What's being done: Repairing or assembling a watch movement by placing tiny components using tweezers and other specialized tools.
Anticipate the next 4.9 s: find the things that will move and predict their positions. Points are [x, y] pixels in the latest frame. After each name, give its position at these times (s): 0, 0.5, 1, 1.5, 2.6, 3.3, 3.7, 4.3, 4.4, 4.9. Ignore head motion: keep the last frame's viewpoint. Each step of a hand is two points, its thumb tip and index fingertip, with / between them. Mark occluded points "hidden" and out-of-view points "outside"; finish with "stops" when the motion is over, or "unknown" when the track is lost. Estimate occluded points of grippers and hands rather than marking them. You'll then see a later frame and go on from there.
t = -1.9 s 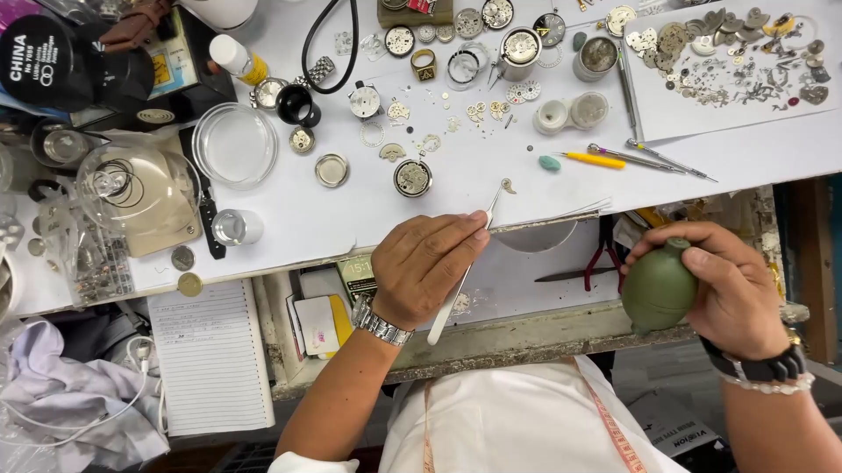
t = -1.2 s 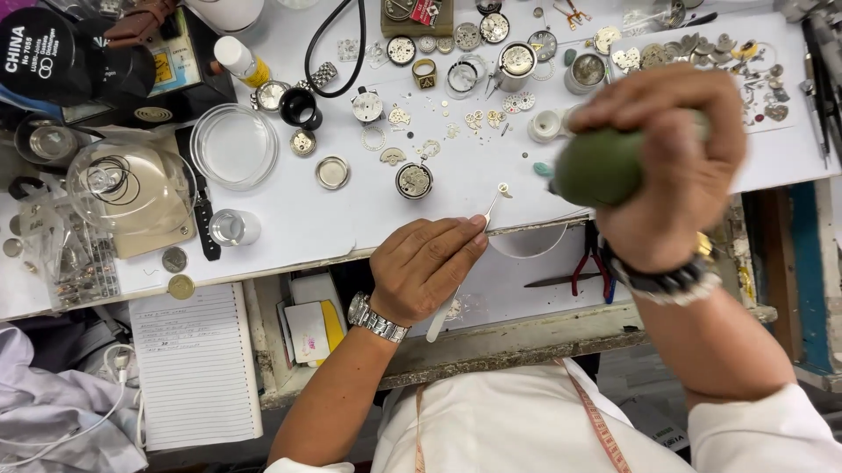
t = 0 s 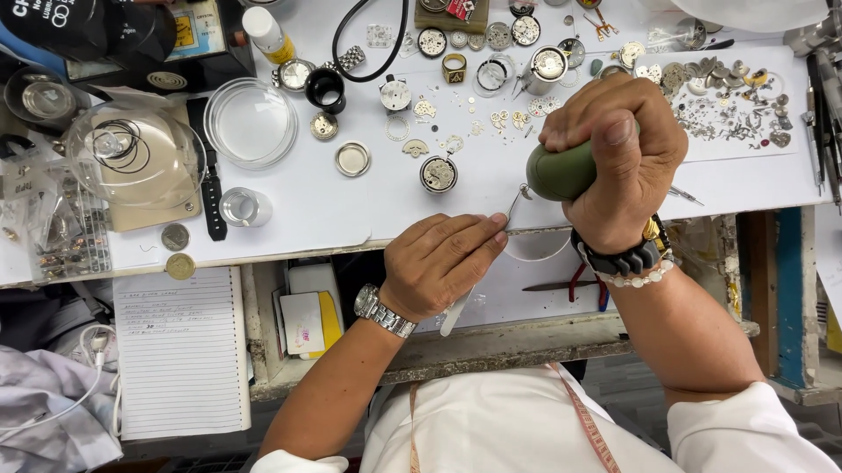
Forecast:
green rubber air blower: [564, 169] [567, 167] [577, 174] [665, 287] hidden hidden [629, 298] hidden hidden hidden
steel tweezers: [482, 265] [482, 266] [495, 270] [466, 295] [595, 332] [642, 307] [666, 255] [629, 241] [629, 239] [615, 240]
tiny metal watch component (balance bridge): [526, 193] [527, 193] [529, 191] [530, 189] [530, 189] [530, 189] [530, 189] [530, 189] [530, 189] [540, 170]
watch movement in round metal holder: [438, 173] [438, 173] [438, 173] [438, 173] [438, 173] [438, 173] [438, 173] [438, 173] [438, 173] [461, 176]
left hand: [499, 234]/[504, 239] [500, 234]/[505, 239] [515, 246]/[523, 242] [489, 250]/[495, 261] [535, 360]/[524, 329] [536, 359]/[528, 330] [486, 248]/[460, 226] [487, 188]/[435, 130] [494, 190]/[438, 128] [478, 195]/[437, 131]
right hand: [614, 117]/[578, 136] [615, 114]/[580, 136] [626, 121]/[576, 138] [614, 291]/[638, 267] [566, 357]/[559, 351] [621, 316]/[600, 315] [637, 245]/[639, 220] [595, 231]/[605, 222] [596, 228]/[604, 220] [596, 226]/[598, 225]

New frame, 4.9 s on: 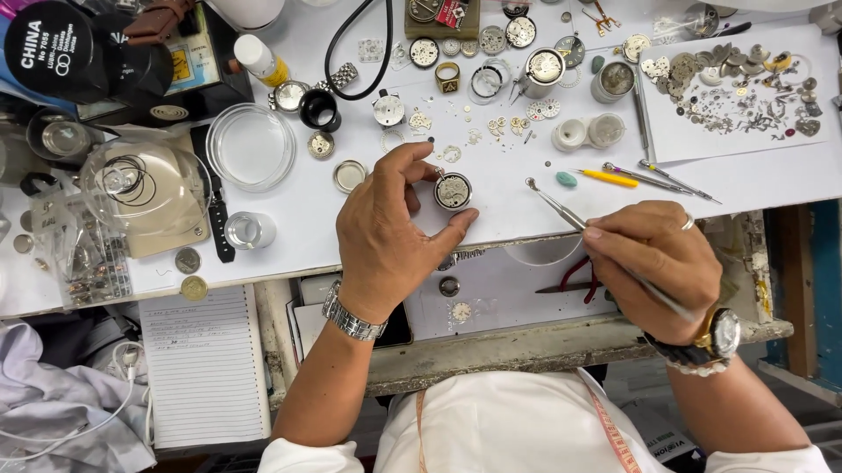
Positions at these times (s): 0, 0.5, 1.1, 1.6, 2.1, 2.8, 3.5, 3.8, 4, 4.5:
steel tweezers: [613, 254] [609, 257] [601, 248] [587, 268] [587, 261] [586, 263] [621, 248] [608, 249] [606, 249] [568, 284]
tiny metal watch component (balance bridge): [531, 183] [525, 183] [525, 183] [525, 183] [525, 183] [525, 183] [525, 183] [525, 182] [525, 183] [505, 193]
right hand: [594, 238]/[594, 238] [590, 243]/[598, 234] [587, 237]/[586, 235] [577, 260]/[571, 255] [579, 251]/[572, 247] [580, 256]/[571, 252] [593, 237]/[599, 226] [587, 235]/[591, 230] [585, 235]/[588, 235] [558, 265]/[557, 269]

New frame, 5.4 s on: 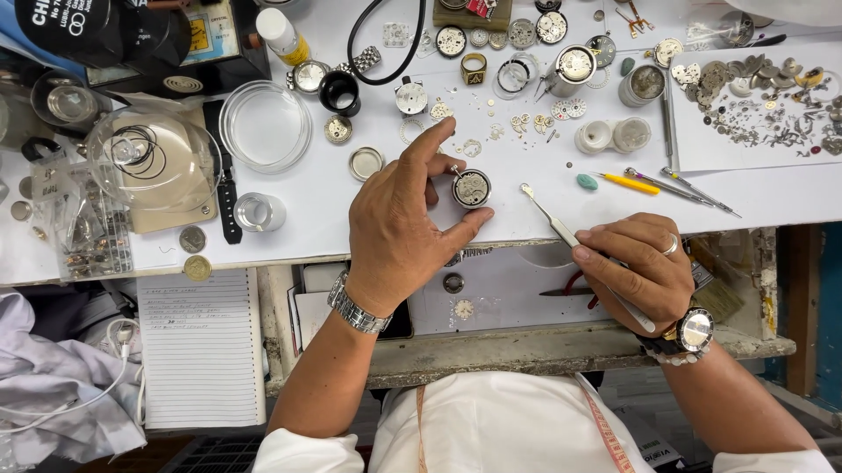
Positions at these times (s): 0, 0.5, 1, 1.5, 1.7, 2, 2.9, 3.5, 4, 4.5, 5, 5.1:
steel tweezers: [592, 263] [603, 265] [576, 256] [569, 263] [581, 262] [594, 253] [591, 256] [554, 275] stops
tiny metal watch component (balance bridge): [526, 189] [525, 185] [496, 184] [486, 193] [500, 183] [526, 166] [528, 167] [484, 202] [480, 205] stops
left hand: [488, 212]/[446, 129] [492, 216]/[434, 118] [483, 212]/[431, 119] [483, 210]/[432, 119] [484, 210]/[433, 120] [490, 216]/[438, 116] [499, 228]/[443, 118] [490, 217]/[445, 127] stops
right hand: [583, 248]/[580, 253] [596, 251]/[593, 254] [579, 242]/[564, 251] [576, 250]/[558, 256] [579, 247]/[567, 251] [593, 235]/[581, 239] [589, 241]/[580, 245] [549, 257]/[538, 260] stops

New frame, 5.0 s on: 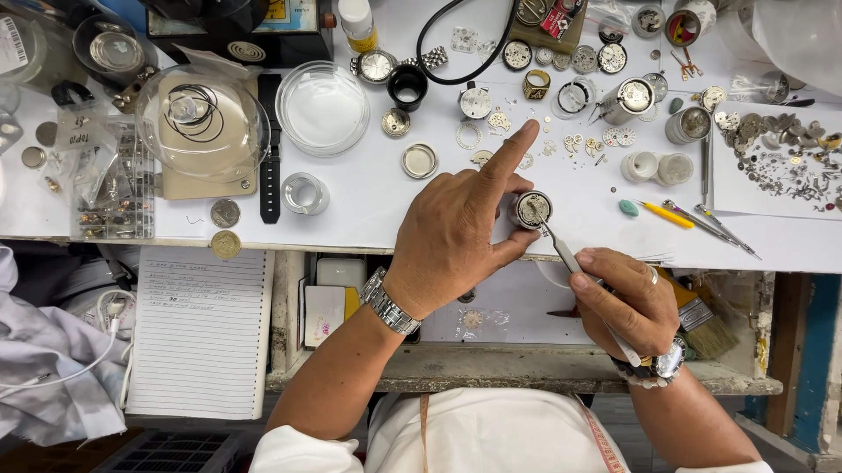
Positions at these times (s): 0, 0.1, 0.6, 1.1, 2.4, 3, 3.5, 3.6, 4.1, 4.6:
steel tweezers: [591, 293] [590, 293] [590, 293] [592, 293] [596, 290] [614, 281] stops
left hand: [533, 230]/[526, 138] [534, 230]/[526, 136] [531, 230]/[526, 136] [537, 234]/[523, 134] [515, 226]/[525, 132] [539, 235]/[524, 129] stops
right hand: [590, 277]/[579, 281] [590, 276]/[580, 280] [590, 277]/[580, 281] [587, 274]/[578, 279] [589, 275]/[587, 278] [601, 272]/[606, 268] stops

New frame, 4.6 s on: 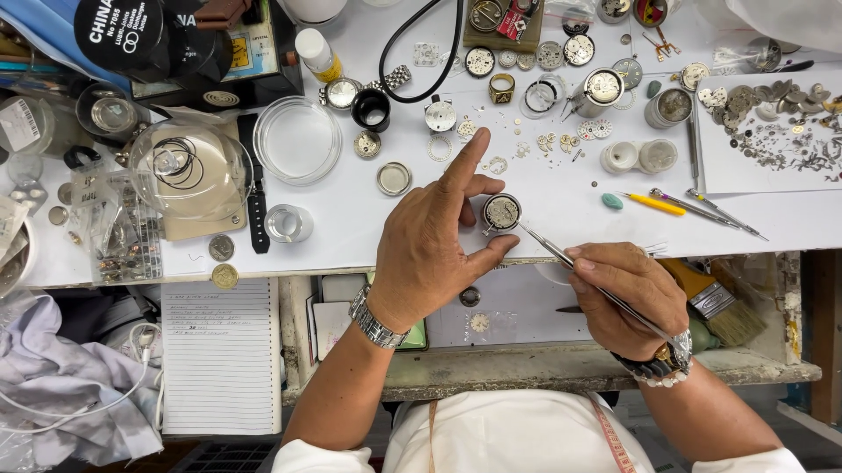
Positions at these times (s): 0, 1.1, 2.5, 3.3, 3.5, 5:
steel tweezers: [596, 281] [598, 281] [591, 289] [580, 289] stops
right hand: [577, 272]/[582, 269] [576, 268]/[579, 264] [580, 268]/[575, 277] stops

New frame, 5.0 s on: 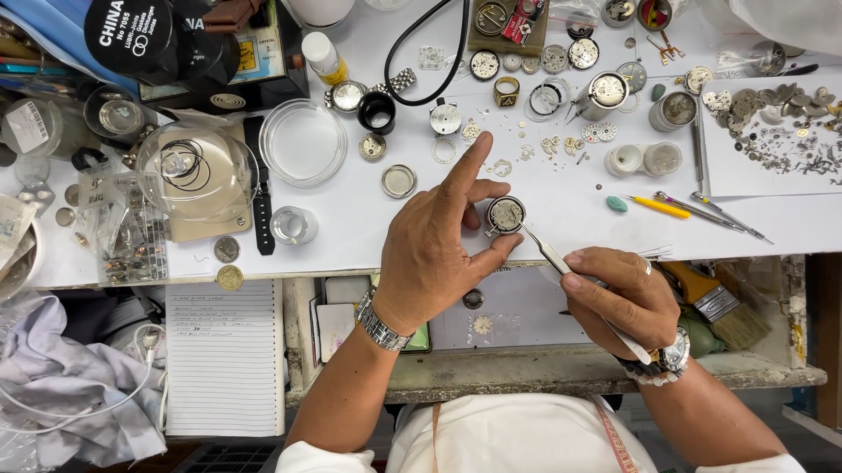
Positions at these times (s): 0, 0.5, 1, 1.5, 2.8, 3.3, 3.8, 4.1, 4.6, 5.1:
steel tweezers: [585, 293] [585, 294] [591, 296] [597, 285] [630, 281] [626, 280] [625, 280] [625, 280] [615, 280] [615, 281]
right hand: [580, 274]/[571, 281] [579, 275]/[570, 282] [580, 276]/[577, 283] [581, 272]/[583, 271] [601, 272]/[591, 252] [596, 269]/[587, 250] [595, 270]/[589, 251] [596, 270]/[587, 251] [590, 272]/[581, 252] [590, 275]/[578, 254]

